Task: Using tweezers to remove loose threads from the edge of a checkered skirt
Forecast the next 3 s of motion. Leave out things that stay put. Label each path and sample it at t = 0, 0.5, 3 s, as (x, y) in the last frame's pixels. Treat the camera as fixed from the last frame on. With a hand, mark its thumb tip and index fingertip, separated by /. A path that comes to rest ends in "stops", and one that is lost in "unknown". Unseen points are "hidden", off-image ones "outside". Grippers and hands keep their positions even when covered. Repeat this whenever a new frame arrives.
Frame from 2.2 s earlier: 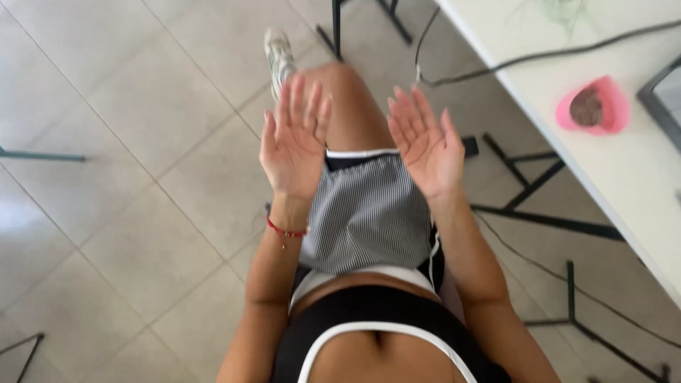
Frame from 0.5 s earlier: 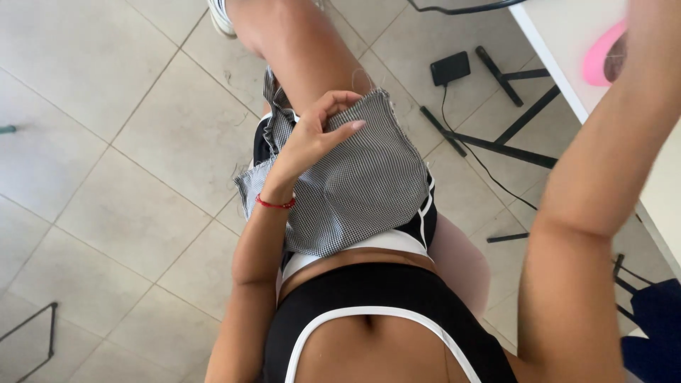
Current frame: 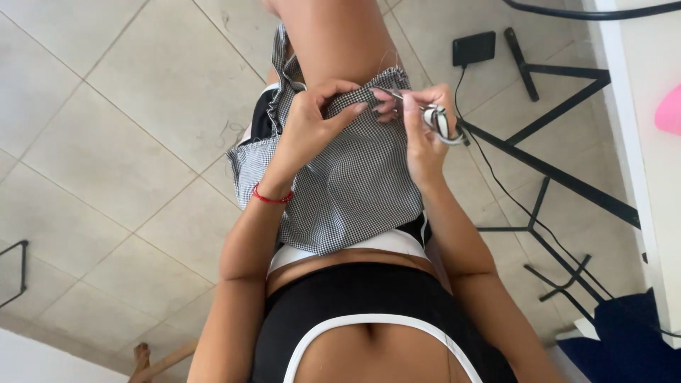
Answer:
small scissors with striped ribbon: (426, 112) (398, 122) (481, 148)
right hand: (406, 100)/(407, 101) (390, 112)/(398, 117) (480, 170)/(486, 132)

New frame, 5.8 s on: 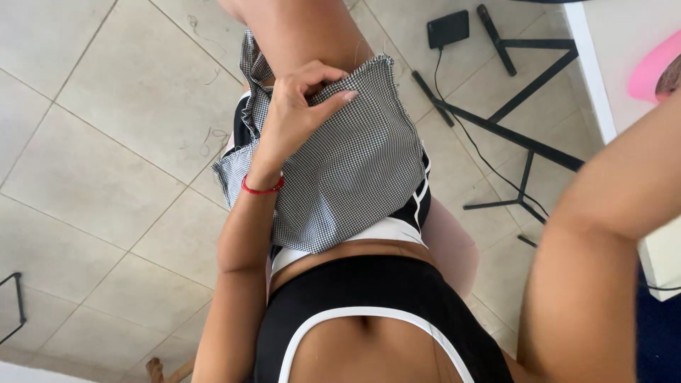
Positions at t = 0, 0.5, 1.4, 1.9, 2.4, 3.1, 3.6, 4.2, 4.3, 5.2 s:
black-and-white checkered skirt: (338, 160) (324, 171) (324, 171) (329, 166) (326, 173) (329, 166) (336, 168) (340, 167) (342, 167) (328, 140)
pink and silver tweezers: hidden (385, 90) (409, 94) (484, 57) (396, 94) (444, 86) (440, 63) (490, 84) (496, 82) (522, 55)
left hand: (356, 92)/(350, 81) (338, 93)/(332, 87) (337, 91)/(332, 91) (337, 91)/(337, 79) (343, 83)/(342, 82) (343, 86)/(342, 88) (352, 105)/(352, 76) (293, 162)/(271, 150) (281, 168)/(260, 158) (173, 117)/(170, 110)

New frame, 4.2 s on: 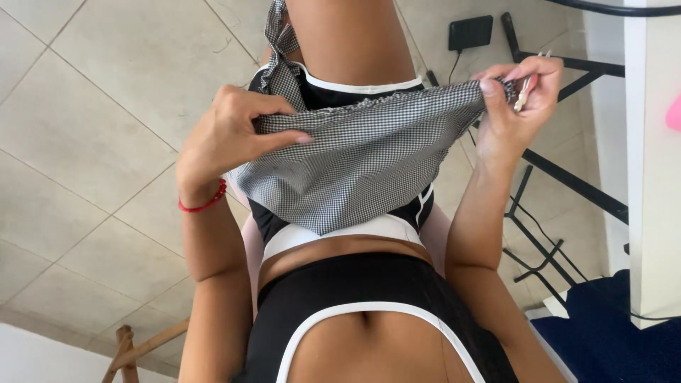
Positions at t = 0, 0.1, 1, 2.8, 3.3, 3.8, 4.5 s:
black-and-white checkered skirt: (356, 154) (358, 154) (347, 125) (544, 72) (428, 72) (384, 73) (309, 157)
pink and silver tweezers: (526, 89) (532, 88) (559, 65) hidden hidden hidden (320, 134)
left hand: (312, 141)/(290, 126) (298, 146)/(277, 132) (193, 74)/(191, 65) (120, 56)/(79, 12) unknown
right hand: (485, 79)/(518, 79) (494, 74)/(525, 74) (528, 48)/(548, 58) unknown

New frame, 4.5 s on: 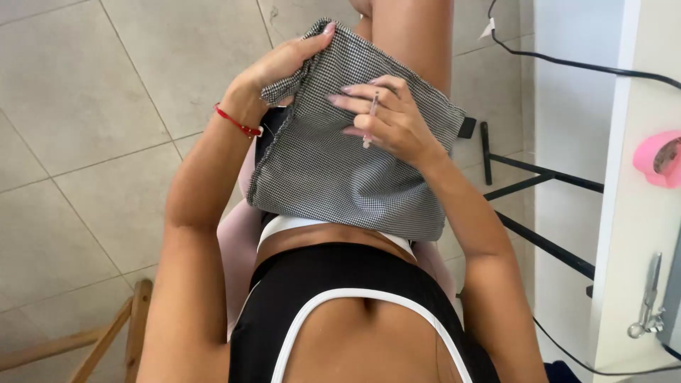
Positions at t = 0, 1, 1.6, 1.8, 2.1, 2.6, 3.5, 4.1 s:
black-and-white checkered skirt: (346, 144) (378, 144) (519, 129) (560, 125) (613, 37) (380, 123) (398, 124) (409, 114)
pink and silver tweezers: (371, 119) (525, 133) hidden hidden hidden (511, 118) (484, 103) (604, 72)
left hand: (335, 27)/(349, 57) (407, 38)/(410, 68) (389, 101)/(372, 85) (388, 85)/(394, 67) outside (275, 77)/(287, 76) (456, 89)/(452, 87) (451, 78)/(445, 90)
right hand: (335, 127)/(348, 117) (506, 124)/(504, 102) (646, 64)/(660, 58) outside outside (494, 108)/(492, 110) (469, 86)/(460, 105) (620, 70)/(595, 55)

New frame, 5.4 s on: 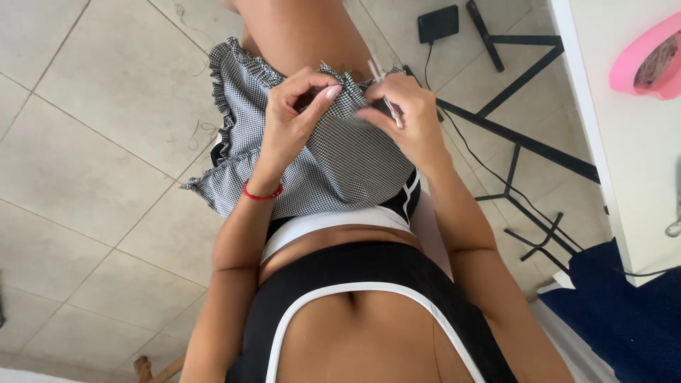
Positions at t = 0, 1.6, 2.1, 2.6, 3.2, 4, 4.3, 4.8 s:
small scissors with striped ribbon: hidden hidden hidden (426, 27) (372, 83) (373, 75) (371, 75) (379, 66)
left hand: (337, 88)/(341, 91) (336, 85)/(329, 76) (334, 73)/(311, 48) (335, 39)/(329, 45) (339, 22)/(342, 26) (350, 18)/(347, 26) (355, 17)/(351, 25) (350, 3)/(348, 14)

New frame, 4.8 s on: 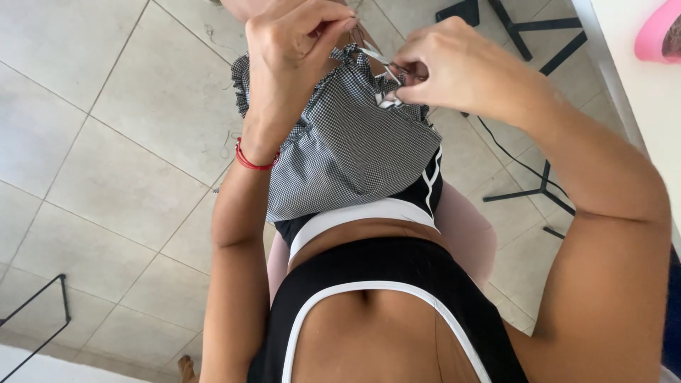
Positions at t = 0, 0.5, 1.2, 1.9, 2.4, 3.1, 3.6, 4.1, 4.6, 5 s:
black-and-white checkered skirt: (343, 144) (345, 143) (343, 141) (340, 140) (341, 139) (336, 140) (330, 146) (313, 147) (311, 144) (312, 141)
small scissors with striped ribbon: (387, 69) (399, 73) (384, 60) (392, 46) (405, 49) (427, 28) (367, 73) (404, 79) (463, 82) (390, 172)
left hand: (352, 14)/(351, 24) (339, 21)/(350, 25) outside/(346, 29) outside/(347, 26) outside/(354, 18) (34, 51)/outside (343, 79)/(338, 69) (362, 130)/(360, 116) (363, 139)/(349, 143) (358, 139)/(357, 146)
right hand: (395, 94)/(402, 81) (407, 91)/(425, 91) (384, 83)/(411, 81) (413, 62)/(414, 73) (415, 70)/(413, 70) (434, 48)/(421, 20) (349, 81)/(372, 64) (377, 103)/(389, 85) (452, 63)/(470, 49) (406, 211)/(362, 182)

